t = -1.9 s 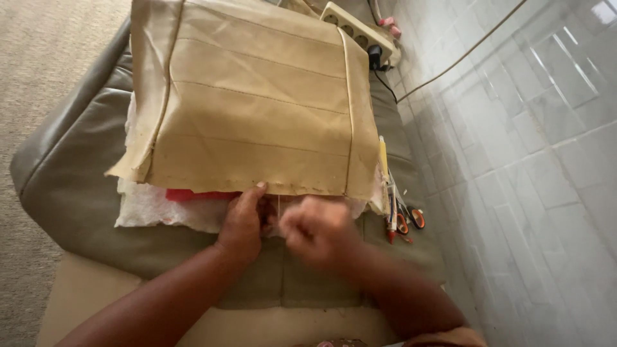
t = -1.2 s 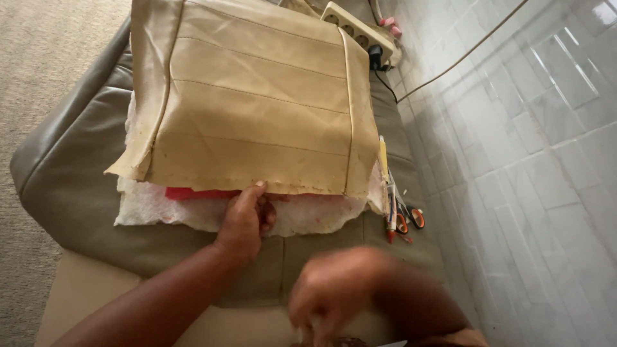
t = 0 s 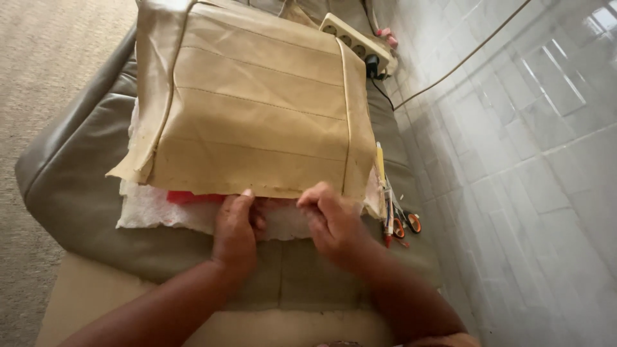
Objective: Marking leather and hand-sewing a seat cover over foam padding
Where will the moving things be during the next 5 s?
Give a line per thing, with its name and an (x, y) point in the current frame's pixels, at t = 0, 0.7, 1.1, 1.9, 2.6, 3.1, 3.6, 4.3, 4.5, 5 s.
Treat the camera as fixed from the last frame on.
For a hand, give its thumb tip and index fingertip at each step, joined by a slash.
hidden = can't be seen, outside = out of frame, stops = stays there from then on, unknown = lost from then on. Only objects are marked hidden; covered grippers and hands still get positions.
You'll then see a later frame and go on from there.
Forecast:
metal sewing needle: hidden (278, 188) (262, 186) (236, 180) (242, 189) (246, 196) outside (249, 185) (247, 184) (240, 182)
thin brown thread: (270, 190) (270, 190) (270, 190) (243, 187) (252, 185) (247, 189) (247, 221) (233, 182) stops
left hand: (251, 191)/(256, 210) (254, 193)/(252, 204) (249, 184)/(251, 201) (250, 188)/(253, 200) (247, 186)/(254, 197) (238, 181)/(255, 193) (234, 181)/(252, 190) (237, 188)/(237, 194) (238, 188)/(237, 193) (215, 180)/(224, 188)
right hand: (306, 211)/(297, 204) (295, 193)/(290, 190) (287, 185)/(276, 185) (266, 183)/(262, 175) outside (242, 205)/(255, 191) (234, 338)/(246, 333) (276, 190)/(271, 189) (275, 190)/(269, 192) (267, 184)/(256, 180)

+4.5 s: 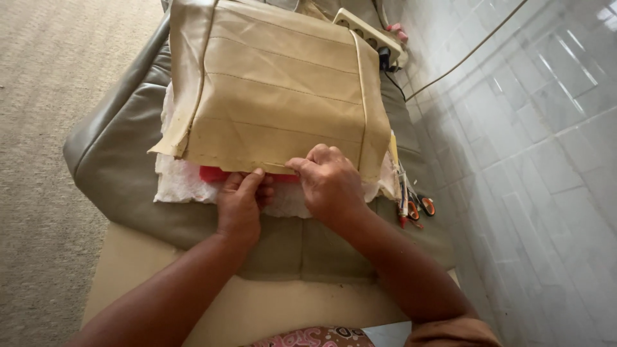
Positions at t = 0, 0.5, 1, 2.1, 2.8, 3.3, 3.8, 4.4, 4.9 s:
metal sewing needle: (274, 164) (266, 163) (257, 160) hidden hidden hidden (249, 163) (245, 168) (241, 252)
thin brown thread: (257, 165) (257, 165) (257, 164) (302, 168) (288, 167) (268, 166) (248, 163) (244, 163) (247, 186)
left hand: (263, 171)/(261, 176) (242, 163)/(250, 171) (248, 162)/(251, 170) (237, 183)/(240, 184) (241, 178)/(244, 185) (237, 165)/(261, 168) (236, 166)/(247, 164) (237, 163)/(250, 163) (233, 163)/(255, 168)
right hand: (299, 170)/(294, 171) (291, 165)/(280, 161) (281, 163)/(268, 156) (222, 169)/(217, 168) (222, 192)/(208, 190) (286, 329)/(281, 325) (243, 174)/(267, 166) (248, 173)/(260, 169) (246, 239)/(250, 236)

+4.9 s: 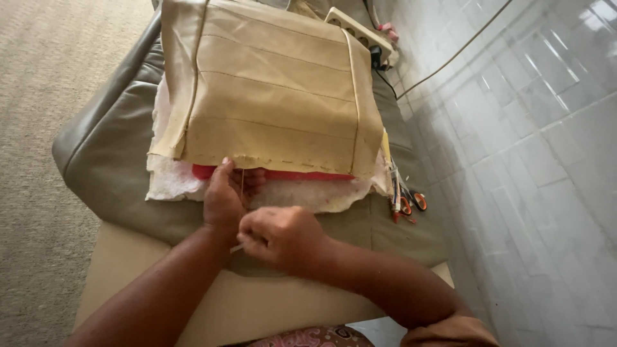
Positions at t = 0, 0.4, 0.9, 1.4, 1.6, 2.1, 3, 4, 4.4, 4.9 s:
metal sewing needle: (237, 248) (238, 205) (239, 157) (230, 156) (228, 156) hidden hidden hidden hidden (214, 149)
thin brown thread: (243, 181) (247, 160) (247, 160) (247, 160) (223, 157) (209, 153) (262, 154) (255, 157) (224, 185) (197, 150)
left hand: (228, 161)/(249, 165) (231, 164)/(242, 169) (232, 162)/(233, 161) (223, 157)/(228, 157) (201, 158)/(214, 163) (208, 155)/(214, 151) (211, 152)/(220, 164) (204, 147)/(212, 146) (196, 146)/(203, 143) (182, 146)/(180, 142)
right hand: (242, 235)/(246, 232) (271, 211)/(268, 197) (261, 159)/(259, 157) (252, 158)/(244, 155) (250, 160)/(242, 153) (219, 150)/(221, 139) (253, 265)/(256, 269) (223, 188)/(226, 181) (241, 208)/(232, 198) (232, 153)/(227, 145)

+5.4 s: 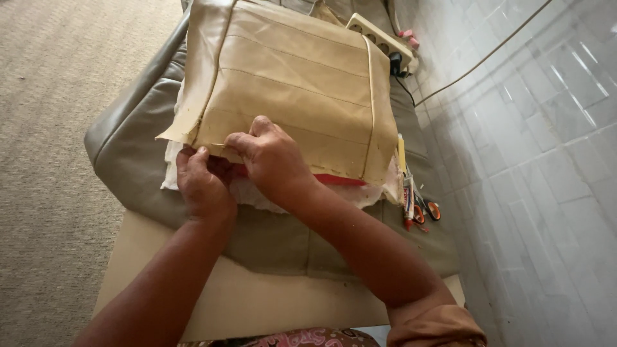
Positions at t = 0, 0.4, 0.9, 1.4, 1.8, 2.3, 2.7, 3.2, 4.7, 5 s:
metal sewing needle: (218, 146) (212, 144) (216, 144) (201, 138) (188, 132) (171, 125) hidden hidden hidden (357, 167)
thin brown thread: (219, 147) (219, 147) (214, 145) (215, 146) (217, 143) (292, 162) (264, 155) (272, 157) stops
left hand: (205, 141)/(204, 137) (195, 139)/(200, 136) (202, 140)/(216, 139) (191, 137)/(195, 130) (178, 130)/(191, 132) (192, 137)/(199, 134) (190, 142)/(192, 133) (187, 137)/(191, 137) (340, 179)/(336, 179) (324, 164)/(326, 173)
right hand: (235, 148)/(230, 144) (229, 152)/(225, 141) (235, 147)/(228, 145) (243, 150)/(230, 142) (246, 152)/(234, 144) (185, 132)/(190, 123) (306, 65)/(305, 69) (405, 83)/(403, 90) (364, 176)/(364, 171) (345, 192)/(345, 180)

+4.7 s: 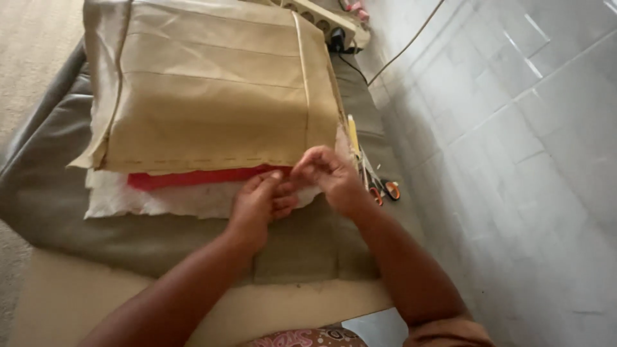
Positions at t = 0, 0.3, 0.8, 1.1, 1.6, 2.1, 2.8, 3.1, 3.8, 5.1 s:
metal sewing needle: hidden (296, 159) (280, 182) (281, 182) (277, 181) (270, 176) (259, 180) (253, 182) hidden (257, 167)
thin brown thread: (205, 161) (205, 161) (205, 161) (205, 161) (205, 161) (205, 161) (205, 161) (205, 161) (205, 161) (224, 181)
left hand: (279, 174)/(279, 174) (257, 162)/(264, 170) (253, 171)/(256, 178) (244, 165)/(256, 175) (241, 166)/(254, 175) (243, 168)/(252, 176) (242, 170)/(246, 177) (210, 166)/(213, 176) (206, 169)/(210, 179) (242, 215)/(244, 202)
right hand: (305, 167)/(303, 161) (287, 187)/(287, 174) (279, 200)/(276, 191) (281, 195)/(278, 187) (278, 199)/(275, 193) (276, 193)/(274, 183) (270, 182)/(268, 175) (264, 194)/(261, 188) (241, 202)/(231, 204) (256, 177)/(254, 178)

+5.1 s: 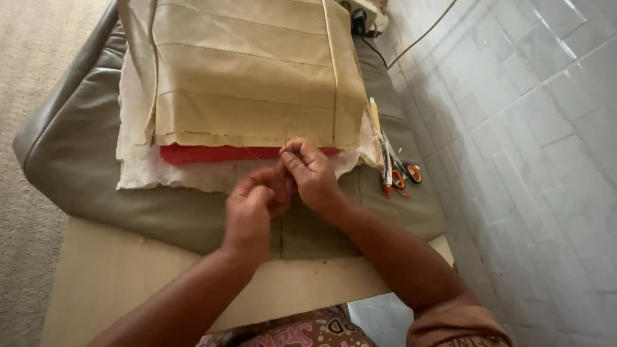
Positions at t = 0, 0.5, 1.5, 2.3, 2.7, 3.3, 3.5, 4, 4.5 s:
thin brown thread: (253, 156) (152, 152) hidden (320, 248) stops
white foam padding sheet: (222, 176) (222, 176) (222, 176) (222, 176) (222, 176) (232, 172) (233, 174) (227, 170) (218, 159)
left hand: (270, 191)/(272, 178) (160, 174)/(176, 193) (389, 305)/(382, 305) (298, 186)/(304, 191) (276, 151)/(280, 156) (299, 213)/(290, 192) (284, 207)/(280, 203) (304, 183)/(310, 162) (286, 159)/(290, 151)
right hand: (284, 154)/(282, 154) (285, 157)/(282, 157) (348, 168)/(344, 171) (392, 133)/(396, 126) (299, 162)/(296, 127) (315, 167)/(316, 167) (322, 180)/(327, 177) (325, 194)/(320, 181) (324, 150)/(328, 151)

